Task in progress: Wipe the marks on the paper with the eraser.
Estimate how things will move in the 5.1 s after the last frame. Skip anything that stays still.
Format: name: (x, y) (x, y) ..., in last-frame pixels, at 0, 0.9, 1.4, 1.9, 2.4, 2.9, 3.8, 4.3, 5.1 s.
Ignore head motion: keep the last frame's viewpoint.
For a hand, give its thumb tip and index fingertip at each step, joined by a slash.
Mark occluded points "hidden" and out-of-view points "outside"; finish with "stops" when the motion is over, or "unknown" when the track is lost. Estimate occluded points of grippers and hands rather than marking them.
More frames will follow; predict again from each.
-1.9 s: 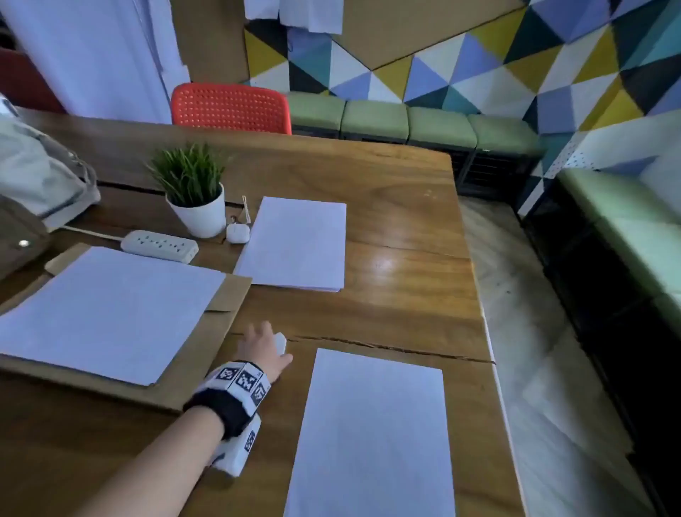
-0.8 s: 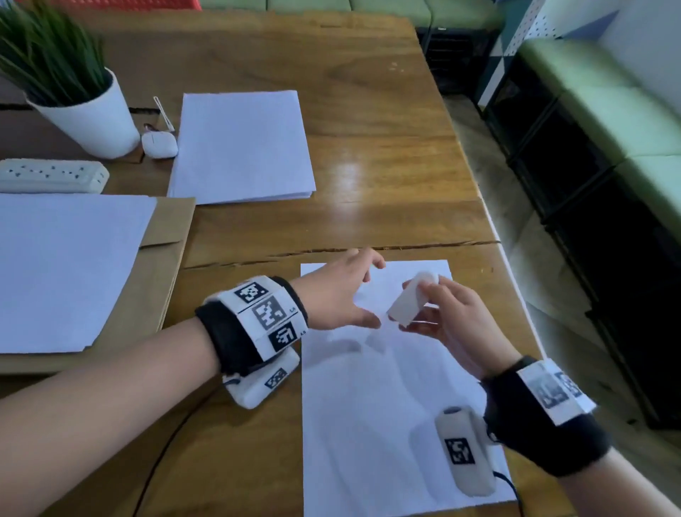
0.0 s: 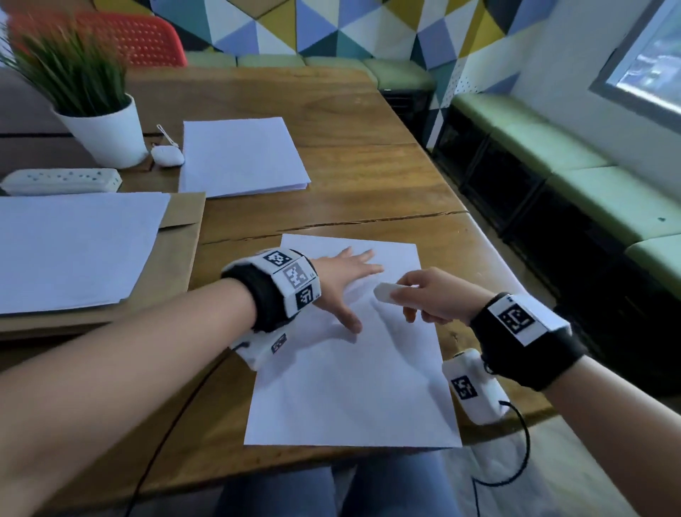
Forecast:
white eraser: (389, 292) (364, 305) (390, 291) (376, 314) (380, 289) (378, 318) (392, 292) (381, 339) (385, 333)
right hand: (385, 292)/(393, 304) (367, 302)/(389, 306) (384, 283)/(403, 290) (367, 313)/(395, 322) (370, 281)/(385, 293) (369, 320)/(393, 327) (385, 286)/(408, 296) (374, 340)/(401, 340) (374, 326)/(399, 335)

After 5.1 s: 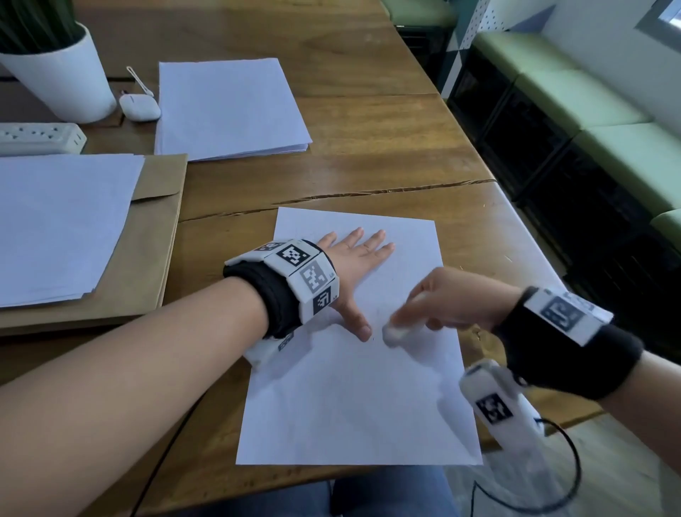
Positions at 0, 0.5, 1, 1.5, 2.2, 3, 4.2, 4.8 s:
white eraser: (398, 332) (406, 279) (400, 303) (398, 339) (388, 322) (412, 321) (403, 284) (424, 312)
right hand: (386, 324)/(414, 333) (397, 263)/(414, 280) (390, 299)/(413, 317) (387, 340)/(421, 346) (377, 317)/(406, 324) (398, 315)/(431, 321) (393, 277)/(423, 282) (409, 300)/(445, 304)

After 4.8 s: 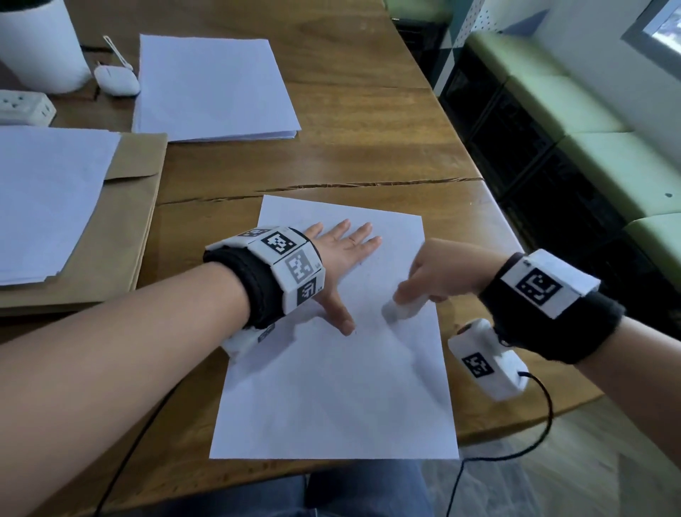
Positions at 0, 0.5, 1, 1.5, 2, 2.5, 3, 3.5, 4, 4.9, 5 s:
white eraser: (408, 307) (374, 300) (387, 295) (409, 294) (391, 262) (411, 299) (420, 329) (403, 306) (404, 280) (395, 326) (379, 286)
left hand: (350, 331)/(379, 233) (349, 330)/(377, 232) (350, 330)/(377, 236) (349, 331)/(379, 232) (349, 330)/(378, 230) (350, 330)/(379, 232) (349, 330)/(378, 233) (344, 348)/(396, 255) (346, 346)/(395, 252) (344, 348)/(391, 249) (344, 347)/(391, 249)
right hand: (393, 294)/(429, 299) (371, 290)/(390, 282) (377, 290)/(406, 281) (398, 282)/(419, 280) (384, 273)/(374, 263) (393, 311)/(388, 299) (404, 343)/(401, 334) (388, 315)/(386, 305) (384, 288)/(385, 285) (376, 337)/(372, 322) (363, 296)/(360, 285)

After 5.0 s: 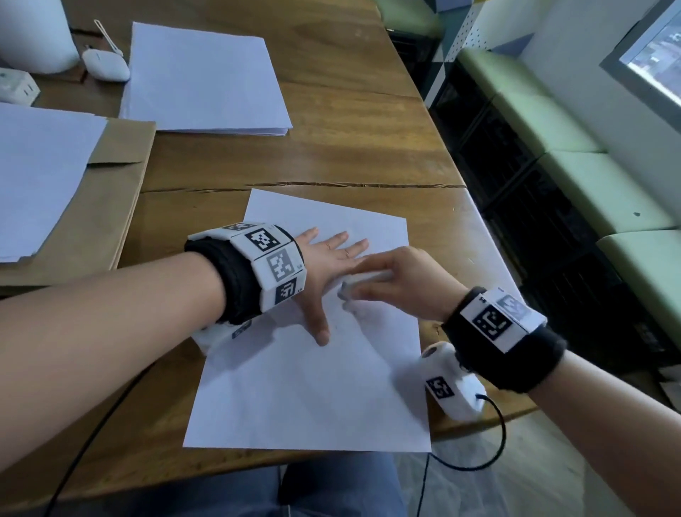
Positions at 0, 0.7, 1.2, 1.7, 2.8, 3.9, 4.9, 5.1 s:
white eraser: (362, 284) (360, 311) (379, 315) (401, 276) (390, 318) (438, 267) (461, 237) (397, 316)
left hand: (325, 343)/(375, 249) (326, 343)/(374, 250) (328, 343)/(375, 250) (327, 341)/(374, 248) (326, 343)/(372, 246) (278, 273)/(298, 205) stops
right hand: (346, 293)/(344, 282) (355, 316)/(361, 321) (375, 311)/(405, 312) (380, 280)/(400, 291) (371, 332)/(371, 325) (448, 252)/(421, 255) (471, 225)/(438, 226) (394, 290)/(361, 317)

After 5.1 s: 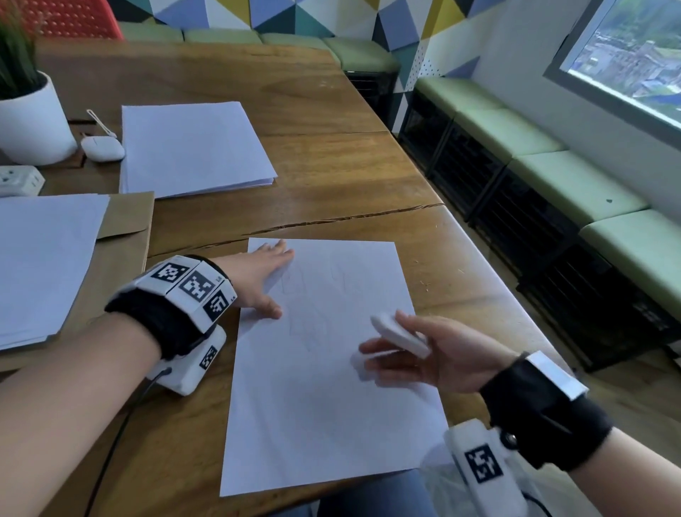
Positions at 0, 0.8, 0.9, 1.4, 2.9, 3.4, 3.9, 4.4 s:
white eraser: (400, 335) (402, 275) (376, 289) (293, 305) (311, 296) (334, 292) (324, 278) (329, 329)
left hand: (286, 312)/(290, 245) (285, 312)/(292, 249) (286, 312)/(297, 253) (284, 343)/(305, 253) (284, 342)/(304, 255) (283, 342)/(304, 254) (279, 350)/(302, 254) (279, 352)/(302, 255)
right hand: (393, 310)/(367, 341) (403, 256)/(380, 269) (378, 270)/(361, 287) (294, 300)/(314, 303) (309, 290)/(326, 285) (330, 285)/(348, 287) (303, 287)/(312, 288) (312, 344)/(315, 334)

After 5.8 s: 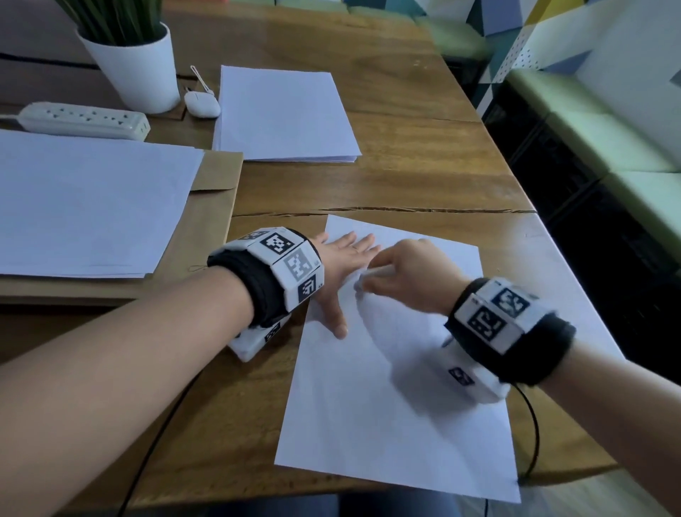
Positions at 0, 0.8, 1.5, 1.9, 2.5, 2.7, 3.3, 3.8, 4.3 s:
white eraser: (376, 275) (383, 300) (380, 296) (380, 311) (390, 337) (380, 295) (381, 325) (372, 279) (393, 325)
right hand: (356, 281)/(362, 288) (376, 306)/(363, 304) (369, 304)/(359, 305) (366, 320)/(359, 316) (380, 350)/(369, 339) (364, 309)/(364, 296) (369, 336)/(362, 327) (353, 292)/(354, 282) (387, 342)/(372, 329)

